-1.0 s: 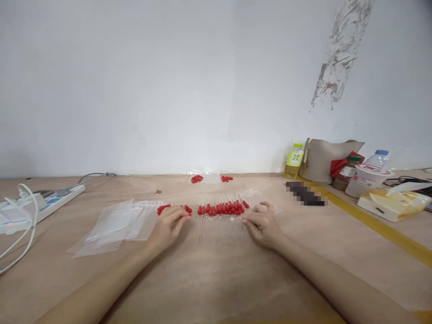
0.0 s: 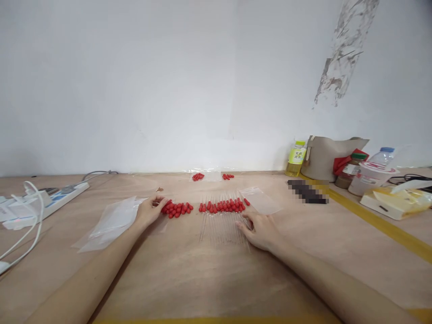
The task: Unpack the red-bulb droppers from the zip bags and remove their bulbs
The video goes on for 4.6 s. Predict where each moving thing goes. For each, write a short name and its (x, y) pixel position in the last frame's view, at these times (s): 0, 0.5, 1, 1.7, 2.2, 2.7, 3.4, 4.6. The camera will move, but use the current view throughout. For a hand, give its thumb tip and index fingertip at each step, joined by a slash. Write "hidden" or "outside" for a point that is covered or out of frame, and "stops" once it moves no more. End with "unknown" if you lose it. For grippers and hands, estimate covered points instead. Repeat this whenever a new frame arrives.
red rubber bulb: hidden hidden hidden (218, 210) (218, 228) (203, 229) (181, 201) hidden
clear glass dropper tube: hidden hidden hidden (233, 203) (233, 230) (234, 228) (248, 219) hidden
left hand: (167, 199)/(165, 200) (163, 195)/(164, 191) (229, 208)/(224, 204) (218, 210)/(217, 210) (218, 233)/(220, 225) (200, 224)/(202, 227) (184, 202)/(184, 199) (214, 227)/(214, 212)
right hand: (239, 221)/(241, 219) (250, 217)/(247, 218) (248, 215)/(244, 216) (248, 208)/(249, 196) (233, 230)/(229, 229) (242, 223)/(240, 227) (254, 220)/(248, 217) (255, 262)/(244, 212)

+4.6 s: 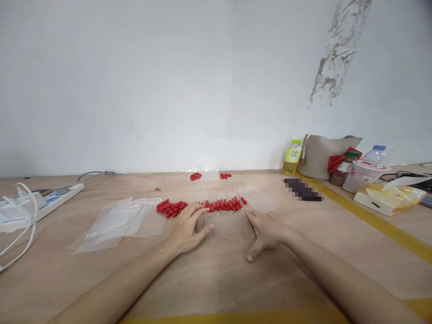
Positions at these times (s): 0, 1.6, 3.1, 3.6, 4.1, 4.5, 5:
red rubber bulb: hidden (199, 183) (201, 232) (163, 195) (163, 201) hidden hidden
clear glass dropper tube: hidden (206, 182) (229, 232) (250, 213) (247, 222) hidden hidden
left hand: (210, 226)/(210, 211) (201, 192)/(202, 185) (197, 225)/(197, 229) (163, 197)/(164, 190) (166, 196)/(165, 199) (193, 201)/(191, 202) (201, 200)/(195, 203)
right hand: (252, 260)/(241, 211) (245, 208)/(247, 219) (235, 226)/(233, 230) (255, 213)/(254, 217) (251, 218)/(248, 217) (249, 213)/(249, 216) (249, 213)/(246, 217)

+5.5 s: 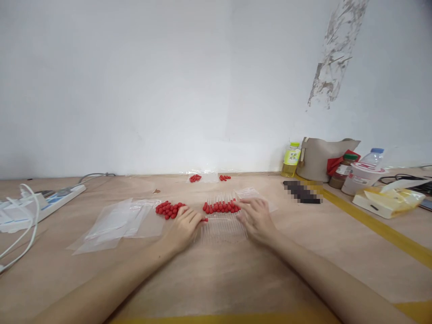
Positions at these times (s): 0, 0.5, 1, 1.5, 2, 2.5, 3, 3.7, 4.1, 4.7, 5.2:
red rubber bulb: (203, 220) (209, 233) (201, 224) (159, 196) (160, 197) (164, 206) hidden hidden hidden hidden hidden
clear glass dropper tube: (223, 221) (223, 234) (225, 229) (246, 214) (250, 218) (247, 222) hidden hidden hidden hidden hidden
red rubber bulb: hidden hidden hidden hidden hidden hidden hidden (202, 207) (202, 227) (207, 237) (187, 227)
clear glass dropper tube: hidden hidden hidden hidden hidden hidden hidden hidden (224, 227) (220, 237) (237, 221)
left hand: (205, 220)/(203, 223) (209, 232)/(211, 232) (193, 220)/(197, 222) (159, 200)/(163, 193) (160, 200)/(157, 194) (173, 201)/(172, 203) (182, 198)/(179, 200) (204, 200)/(200, 202) (201, 227)/(202, 226) (207, 237)/(207, 236) (189, 228)/(192, 228)
right hand: (239, 215)/(235, 206) (227, 234)/(228, 237) (236, 224)/(236, 229) (252, 216)/(251, 220) (253, 219)/(251, 218) (249, 216)/(245, 215) (250, 214)/(246, 212) (249, 214)/(245, 211) (241, 211)/(238, 208) (222, 237)/(221, 238) (236, 220)/(234, 223)

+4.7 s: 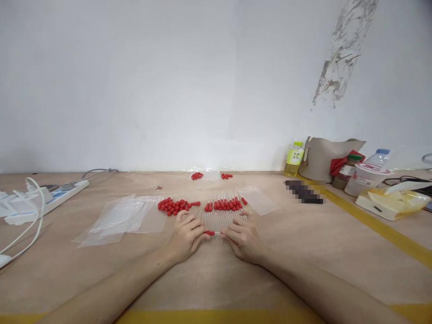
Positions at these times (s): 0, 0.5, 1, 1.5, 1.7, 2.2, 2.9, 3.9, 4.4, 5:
red rubber bulb: (209, 233) (190, 223) (183, 216) (184, 213) hidden hidden hidden hidden hidden hidden
clear glass dropper tube: (222, 234) (239, 219) (254, 205) (249, 220) hidden hidden hidden hidden hidden hidden
red rubber bulb: hidden hidden hidden hidden hidden (211, 205) (200, 214) (209, 243) (191, 213) hidden
clear glass dropper tube: hidden hidden hidden hidden hidden hidden (219, 205) (222, 243) (243, 216) hidden
left hand: (209, 233)/(209, 233) (191, 224)/(194, 224) (187, 216)/(185, 218) (190, 214)/(189, 216) (200, 214)/(199, 213) (220, 207)/(215, 206) (196, 217)/(198, 216) (206, 239)/(205, 242) (188, 215)/(196, 208) (227, 216)/(228, 206)
right hand: (224, 234)/(222, 235) (238, 218)/(235, 220) (255, 205)/(252, 206) (250, 219)/(248, 221) (250, 219)/(248, 223) (253, 214)/(251, 215) (253, 207)/(251, 202) (234, 242)/(232, 245) (243, 216)/(239, 216) (236, 219)/(234, 210)

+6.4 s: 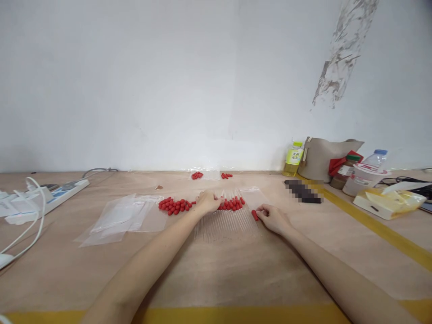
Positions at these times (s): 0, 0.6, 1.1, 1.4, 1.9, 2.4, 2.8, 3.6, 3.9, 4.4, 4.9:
red rubber bulb: hidden (203, 224) (212, 234) (210, 238) (210, 241) (182, 213) (188, 214) hidden hidden hidden hidden
clear glass dropper tube: (222, 195) (224, 223) (223, 235) (223, 239) (223, 241) (240, 212) (242, 219) hidden hidden hidden hidden
red rubber bulb: hidden hidden hidden hidden hidden hidden hidden (209, 204) (207, 206) (208, 198) (206, 228)
clear glass dropper tube: hidden hidden hidden hidden hidden hidden hidden hidden hidden (218, 188) (221, 231)
left hand: (224, 198)/(218, 205) (200, 226)/(198, 226) (212, 235)/(213, 233) (210, 239)/(207, 241) (208, 240)/(207, 245) (182, 214)/(186, 213) (192, 215)/(191, 210) (214, 202)/(210, 202) (210, 199)/(205, 202) (210, 197)/(207, 199) (208, 229)/(207, 228)
right hand: (258, 211)/(258, 214) (240, 218)/(238, 212) (228, 234)/(224, 236) (230, 239)/(229, 242) (232, 240)/(231, 244) (249, 217)/(244, 218) (243, 217)/(239, 217) (244, 252)/(236, 221) (239, 244)/(235, 215) (249, 212)/(251, 197) (225, 237)/(220, 227)

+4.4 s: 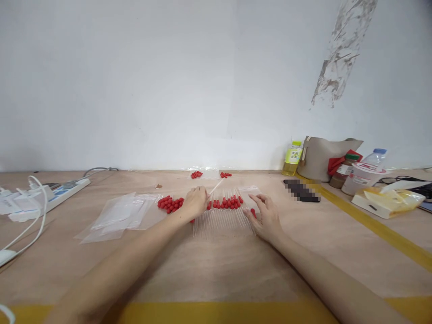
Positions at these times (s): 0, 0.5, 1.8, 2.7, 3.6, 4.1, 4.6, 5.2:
red rubber bulb: (206, 197) (203, 226) (183, 209) hidden hidden hidden hidden hidden
clear glass dropper tube: (216, 187) (218, 229) (239, 214) hidden hidden hidden hidden hidden
red rubber bulb: hidden hidden hidden (210, 204) (214, 222) (213, 232) (202, 221) (184, 208)
clear glass dropper tube: hidden hidden hidden hidden (226, 224) (224, 234) (225, 228) (242, 215)
left hand: (208, 196)/(206, 198) (205, 227)/(204, 226) (188, 210)/(186, 210) (215, 203)/(208, 205) (211, 224)/(210, 224) (211, 233)/(208, 234) (198, 219)/(202, 221) (184, 208)/(185, 207)
right hand: (246, 211)/(248, 196) (222, 235)/(217, 225) (242, 214)/(238, 213) (237, 217)/(235, 212) (229, 225)/(225, 222) (229, 233)/(227, 236) (235, 226)/(233, 230) (244, 215)/(240, 215)

